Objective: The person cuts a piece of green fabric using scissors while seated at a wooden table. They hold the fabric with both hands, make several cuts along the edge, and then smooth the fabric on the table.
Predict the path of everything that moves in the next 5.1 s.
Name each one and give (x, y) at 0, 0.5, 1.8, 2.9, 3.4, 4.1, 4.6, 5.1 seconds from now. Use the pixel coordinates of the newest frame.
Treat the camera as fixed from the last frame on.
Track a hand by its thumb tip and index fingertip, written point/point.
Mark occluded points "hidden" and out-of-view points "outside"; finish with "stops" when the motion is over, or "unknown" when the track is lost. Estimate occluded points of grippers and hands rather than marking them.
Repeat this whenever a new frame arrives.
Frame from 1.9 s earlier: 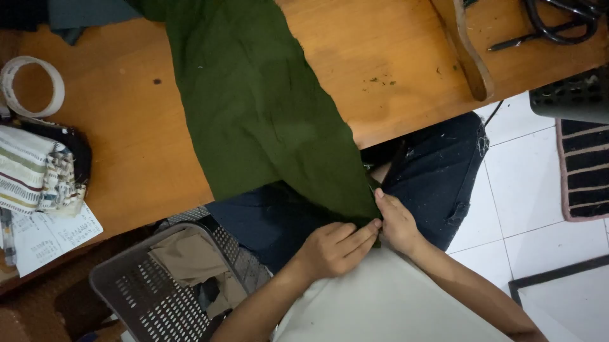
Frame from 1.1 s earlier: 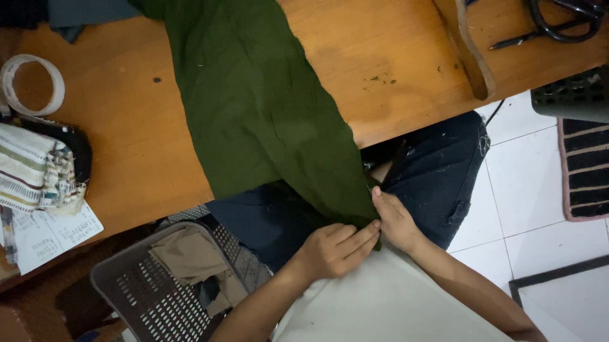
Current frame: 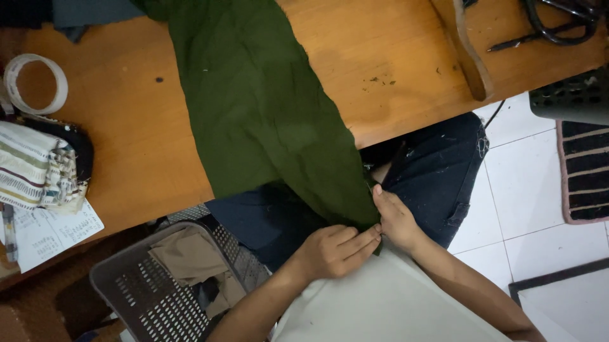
dark green fabric: (267, 105) (266, 104) (261, 107) (265, 103) (249, 82) stops
small black thread snips: (376, 199) (374, 196) (371, 192) (388, 193) (393, 172) (389, 188) (385, 149) (364, 136)
left hand: (370, 241)/(378, 236) (370, 241)/(379, 237) (369, 242)/(376, 237) (377, 251)/(373, 242) (332, 140)/(311, 72) (341, 144)/(315, 83) (346, 140)/(330, 81) (355, 142)/(329, 77)
right hand: (376, 187)/(365, 213) (377, 186)/(362, 202) (367, 197)/(363, 199) (364, 210)/(377, 208) (359, 176)/(381, 182) (364, 201)/(379, 200) (388, 162)/(385, 139) (369, 145)/(370, 124)

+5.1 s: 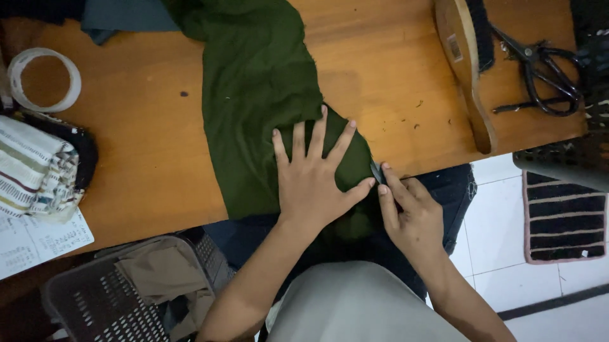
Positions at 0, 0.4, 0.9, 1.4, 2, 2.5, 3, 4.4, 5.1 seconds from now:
dark green fabric: (268, 114) (267, 116) (265, 116) (276, 121) (278, 127) (269, 137) (279, 138) (289, 126) (290, 126)
small black thread snips: (380, 176) (378, 173) (381, 171) (407, 195) (398, 205) (397, 240) (398, 235) (392, 243) (389, 242)
left hand: (370, 181)/(353, 119) (374, 181)/(352, 118) (385, 182)/(330, 113) (362, 196)/(373, 186) (271, 230)/(238, 221) (254, 262)/(259, 249) (309, 245)/(326, 224) (392, 222)/(357, 204) (392, 222)/(359, 203)
right hand: (384, 185)/(387, 166) (382, 181)/(386, 162) (387, 183)/(389, 163) (431, 193)/(404, 191) (377, 203)/(379, 199) (380, 245)/(377, 242) (379, 244)/(380, 237) (397, 226)/(380, 247) (397, 224)/(382, 247)

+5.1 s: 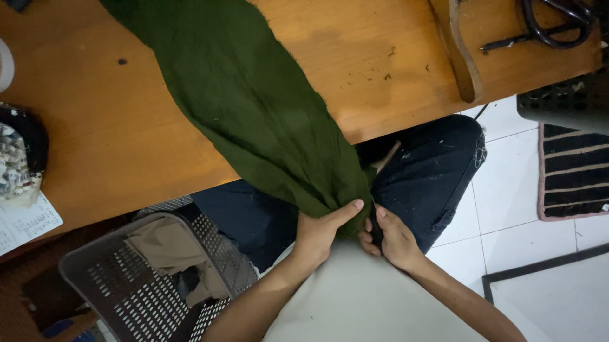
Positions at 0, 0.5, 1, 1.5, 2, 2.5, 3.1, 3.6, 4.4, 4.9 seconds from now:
left hand: (373, 204)/(343, 184) (369, 205)/(344, 183) (367, 207)/(342, 183) (366, 205)/(338, 182) (367, 204)/(337, 180) (369, 202)/(338, 181) (366, 200)/(332, 178) (366, 204)/(339, 180) (364, 205)/(334, 178) (360, 202)/(334, 178)
right hand: (383, 205)/(368, 230) (384, 204)/(372, 232) (382, 201)/(372, 233) (379, 201)/(371, 235) (381, 199)/(374, 230) (377, 197)/(373, 229) (378, 194)/(372, 226) (373, 191)/(368, 225) stops

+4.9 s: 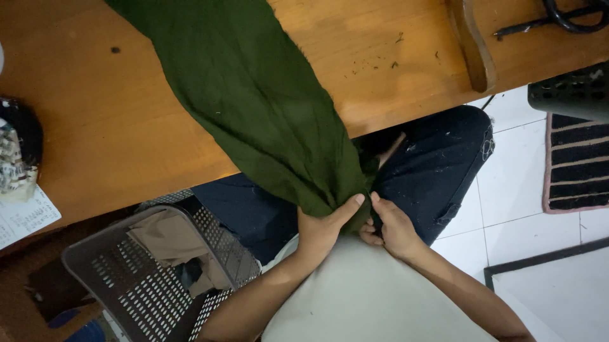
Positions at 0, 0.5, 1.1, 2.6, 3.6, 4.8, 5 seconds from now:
right hand: (374, 193)/(373, 221) (374, 185)/(370, 214) (374, 187)/(366, 220) (375, 180)/(367, 215) stops

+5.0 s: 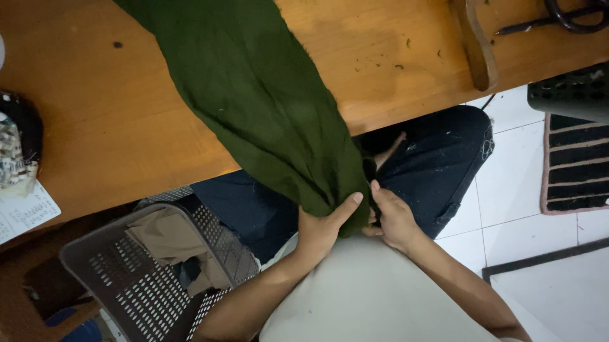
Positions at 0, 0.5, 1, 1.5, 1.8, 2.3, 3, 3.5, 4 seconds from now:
left hand: (364, 198)/(338, 175) (372, 202)/(346, 176) (372, 202)/(341, 178) (368, 204)/(338, 174) (369, 204)/(341, 175) stops
right hand: (377, 178)/(375, 213) (382, 178)/(376, 208) (381, 179)/(381, 213) (380, 179)/(376, 217) (381, 178)/(377, 211) (376, 177)/(381, 205) (374, 172)/(365, 206) (376, 170)/(378, 196) (378, 180)/(371, 205)

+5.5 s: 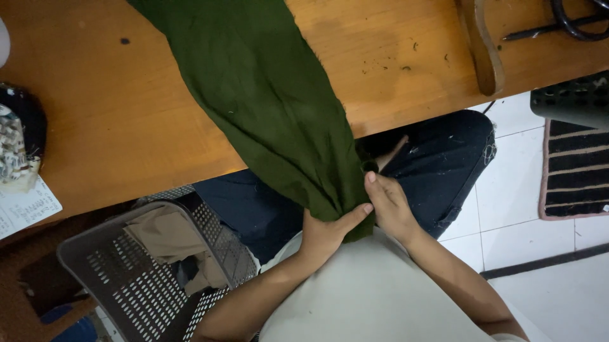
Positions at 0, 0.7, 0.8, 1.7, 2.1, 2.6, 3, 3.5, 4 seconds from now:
dark green fabric: (275, 105) (277, 104) (277, 104) (278, 104) (278, 103) (276, 103) (278, 101) (274, 112) (282, 137)
small black thread snips: (372, 193) (376, 191) (376, 192) (374, 187) (376, 187) (374, 186) (376, 182) (401, 218) (392, 256)
left hand: (373, 209)/(350, 178) (377, 207)/(352, 179) (376, 208)/(353, 180) (376, 210)/(351, 180) (376, 212)/(349, 181) (377, 212)/(350, 181) (376, 214)/(348, 179) (327, 217)/(311, 195) (312, 240)/(320, 213)
right hand: (379, 172)/(368, 208) (383, 169)/(367, 198) (379, 170)/(364, 198) (378, 164)/(362, 196) (383, 162)/(372, 193) (377, 162)/(370, 191) (382, 165)/(365, 171) (364, 216)/(388, 234) (355, 265)/(378, 268)

